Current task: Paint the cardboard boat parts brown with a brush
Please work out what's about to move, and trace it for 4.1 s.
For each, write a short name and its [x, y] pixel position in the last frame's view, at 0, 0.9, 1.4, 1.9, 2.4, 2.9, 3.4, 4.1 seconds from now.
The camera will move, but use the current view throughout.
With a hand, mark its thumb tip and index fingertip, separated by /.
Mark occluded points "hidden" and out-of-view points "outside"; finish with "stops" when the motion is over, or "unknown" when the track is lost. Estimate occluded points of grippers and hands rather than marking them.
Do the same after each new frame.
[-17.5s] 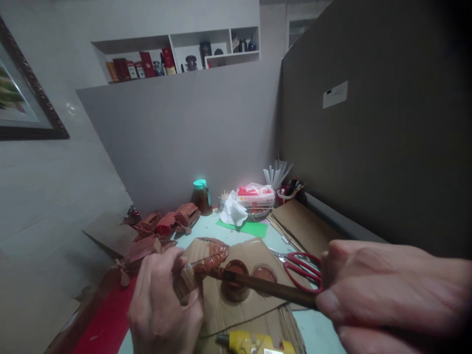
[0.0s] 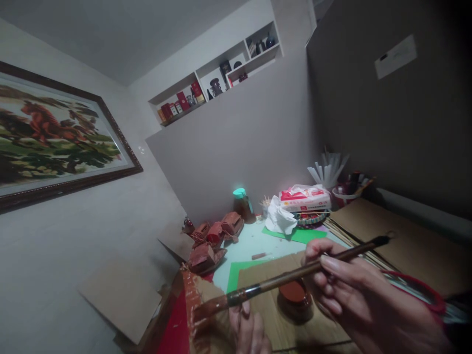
long dark-handled paintbrush: [295, 275] hidden hidden [292, 292] [299, 296] [299, 297] [300, 298] [305, 288]
left hand: [230, 306]/[248, 326] [226, 297]/[240, 307] unknown

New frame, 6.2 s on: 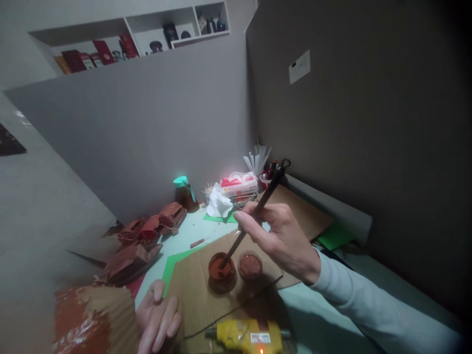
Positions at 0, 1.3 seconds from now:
long dark-handled paintbrush: [254, 214] [240, 234]
partly painted cardboard boat part: [96, 323] [103, 310]
left hand: [142, 294]/[130, 317] [141, 283]/[133, 309]
right hand: [236, 212]/[249, 234] [226, 244]/[241, 255]

